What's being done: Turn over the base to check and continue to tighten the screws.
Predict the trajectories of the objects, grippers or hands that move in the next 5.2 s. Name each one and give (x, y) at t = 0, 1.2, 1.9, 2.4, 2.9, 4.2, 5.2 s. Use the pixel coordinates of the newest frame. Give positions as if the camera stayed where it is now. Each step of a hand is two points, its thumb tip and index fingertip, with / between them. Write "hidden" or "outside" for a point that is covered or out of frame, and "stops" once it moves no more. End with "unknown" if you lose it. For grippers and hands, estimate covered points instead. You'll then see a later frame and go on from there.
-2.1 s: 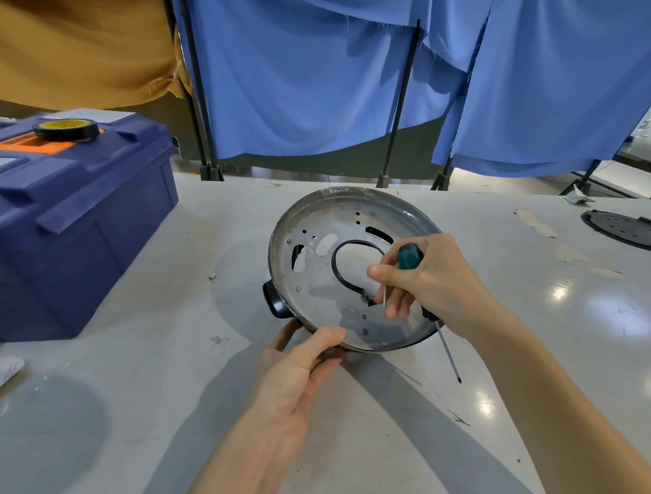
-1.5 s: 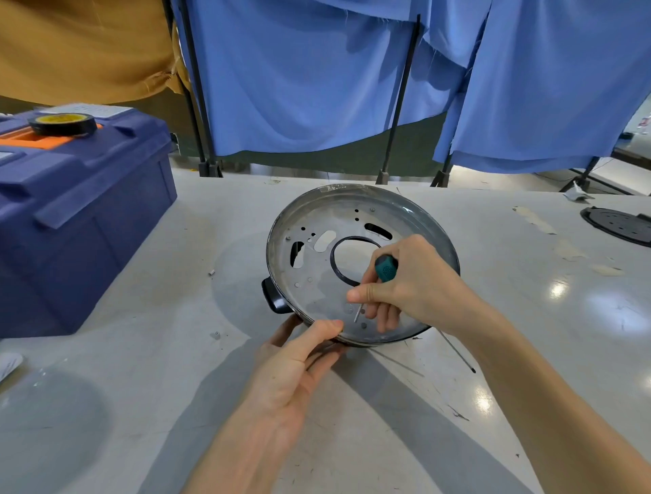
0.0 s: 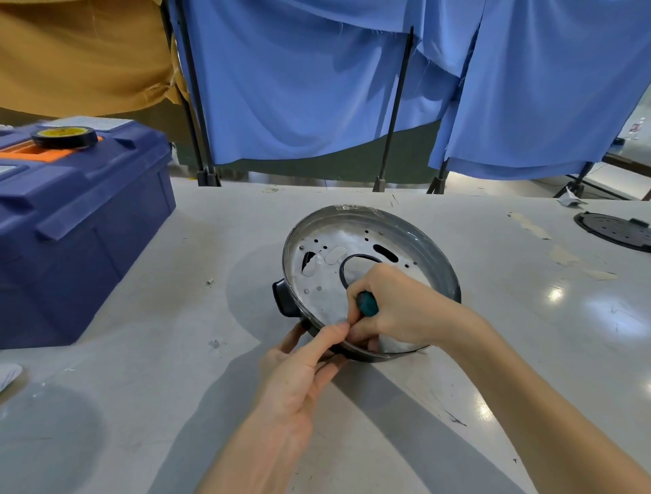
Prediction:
teal-handled screwdriver: (367, 306) (398, 278) (390, 283) (362, 284) (368, 283) (351, 294) (371, 288)
left hand: (351, 336)/(336, 320) (347, 330)/(338, 322) (346, 328)/(336, 325) (345, 327)/(337, 328) (343, 330)/(336, 326) (344, 322)/(333, 324) (341, 324)/(332, 323)
right hand: (347, 334)/(358, 332) (428, 197)/(426, 240) (413, 193)/(405, 246) (361, 245)/(350, 245) (370, 256)/(361, 244) (349, 266)/(323, 234) (356, 266)/(353, 249)

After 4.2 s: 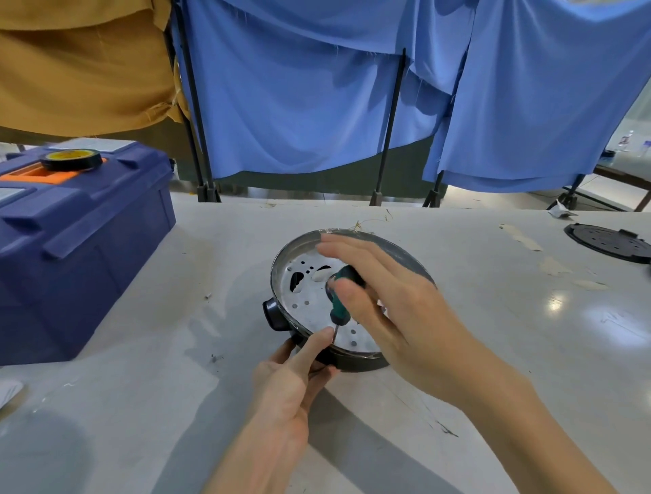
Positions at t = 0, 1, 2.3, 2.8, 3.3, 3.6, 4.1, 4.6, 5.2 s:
round black cooker base with metal plate: (351, 298) (350, 298) (312, 254) (317, 254) (303, 251) stops
teal-handled screwdriver: (341, 306) (360, 300) (357, 340) (350, 344) (336, 354) (338, 366) (327, 362) (324, 355) (331, 354)
left hand: (337, 334)/(328, 335) (335, 336)/(326, 335) (297, 311)/(285, 300) (285, 298)/(273, 293) (276, 299)/(263, 296) (277, 298)/(262, 295) (275, 297)/(261, 295) (264, 290)/(262, 292) (261, 293)/(258, 293)
right hand: (338, 280)/(315, 250) (345, 280)/(343, 264) (339, 339)/(351, 334) (344, 350)/(349, 358) (330, 358)/(335, 357) (318, 357)/(329, 361) (322, 348)/(323, 358) (321, 349)/(324, 372) (318, 367)/(332, 349)

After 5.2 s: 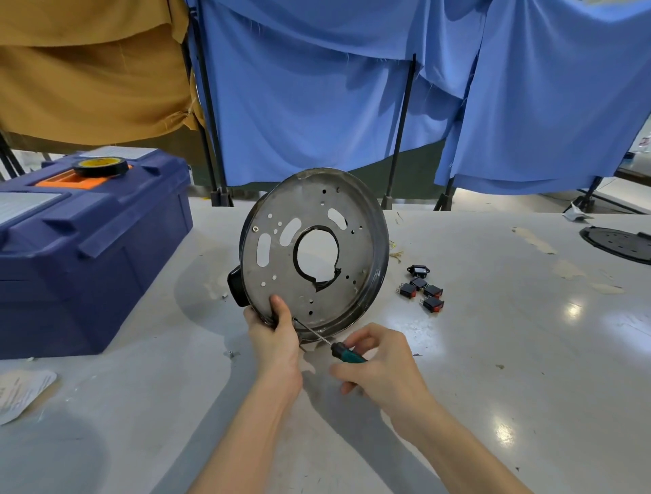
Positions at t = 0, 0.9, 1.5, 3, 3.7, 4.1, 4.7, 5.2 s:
right hand: (331, 365)/(344, 347) (328, 347)/(333, 368) (323, 339)/(336, 355) (328, 352)/(332, 368) (323, 364)/(343, 357) (322, 349)/(333, 354) (325, 369)/(344, 353) (332, 369)/(348, 358)

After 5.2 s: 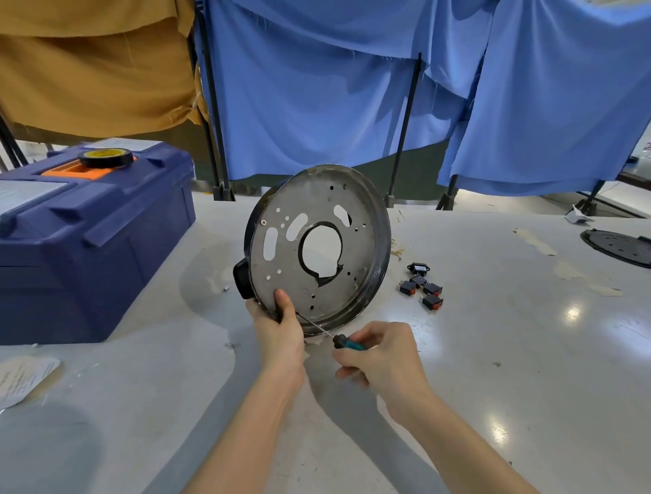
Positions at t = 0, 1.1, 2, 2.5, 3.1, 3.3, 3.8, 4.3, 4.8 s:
round black cooker base with metal plate: (318, 251) (379, 329) (392, 336) stops
teal-handled screwdriver: (345, 342) (365, 278) (352, 280) (341, 288) (348, 292) (353, 287) (335, 283) (335, 288) (334, 289)
left hand: (278, 288)/(270, 284) (315, 331)/(316, 333) (313, 333)/(308, 331) (324, 265)/(346, 271) (339, 276)/(357, 277) (364, 301)/(359, 279) (335, 294)/(349, 284) (329, 299)/(346, 296) (330, 291)/(346, 294)
right hand: (331, 362)/(347, 352) (347, 276)/(357, 255) (331, 267)/(348, 254) (307, 271)/(350, 267) (345, 239)/(332, 233) (330, 250)/(342, 250) (337, 258)/(329, 229) (326, 258)/(323, 225) (331, 259)/(321, 233)

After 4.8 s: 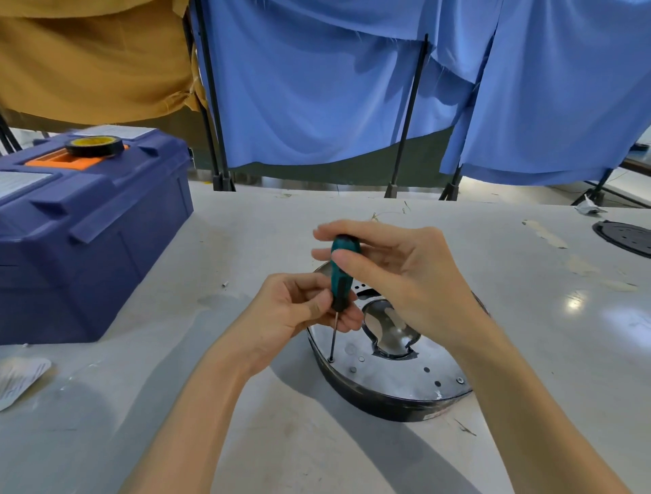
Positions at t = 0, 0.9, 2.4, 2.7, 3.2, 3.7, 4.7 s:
round black cooker base with metal plate: (399, 341) (399, 341) (399, 341) (400, 342) (381, 322) (380, 319) (351, 286)
teal-handled screwdriver: (341, 290) (337, 290) (344, 290) (347, 292) (353, 297) (457, 255) (468, 331)
left hand: (335, 290)/(352, 293) (335, 287)/(354, 290) (341, 293)/(363, 291) (329, 298)/(334, 253) (294, 309)/(315, 272) (291, 297)/(297, 260) (271, 275)/(243, 244)
right hand: (337, 258)/(326, 229) (335, 255)/(323, 228) (337, 250)/(331, 234) (325, 258)/(340, 243) (312, 242)/(367, 267) (493, 210)/(490, 232) (437, 292)/(430, 300)

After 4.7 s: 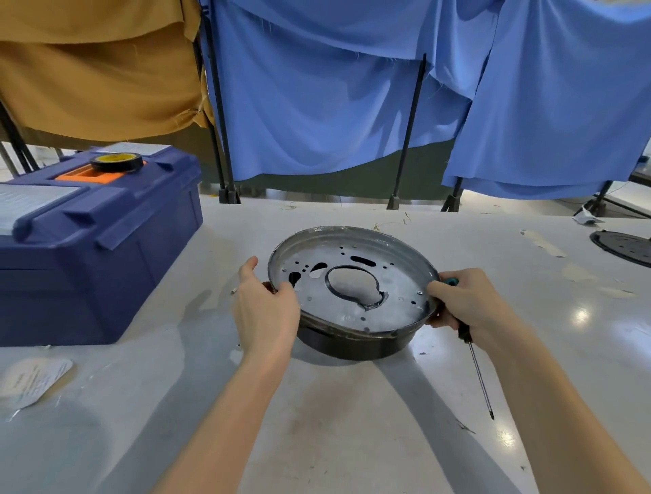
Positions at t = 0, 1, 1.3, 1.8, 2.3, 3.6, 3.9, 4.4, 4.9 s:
round black cooker base with metal plate: (353, 291) (357, 299) (366, 314) (368, 328) (379, 319) (381, 344) (379, 346) (379, 346) (379, 331)
teal-handled screwdriver: (465, 334) (471, 334) (480, 335) (479, 340) (483, 339) (489, 348) (481, 288) (386, 349) (414, 342)
left hand: (277, 280)/(251, 252) (281, 294)/(294, 281) (294, 300)/(294, 305) (297, 336)/(298, 322) (310, 328)/(313, 313) (320, 320)/(301, 336) (242, 337)/(239, 318) (243, 351)/(248, 348) (288, 339)/(291, 346)
right hand: (435, 297)/(428, 305) (435, 301)/(434, 304) (441, 306)/(442, 305) (426, 285)/(426, 307) (437, 272)/(433, 295) (434, 279)/(431, 307) (432, 278)/(443, 283) (350, 417)/(359, 376) (373, 368)/(388, 371)

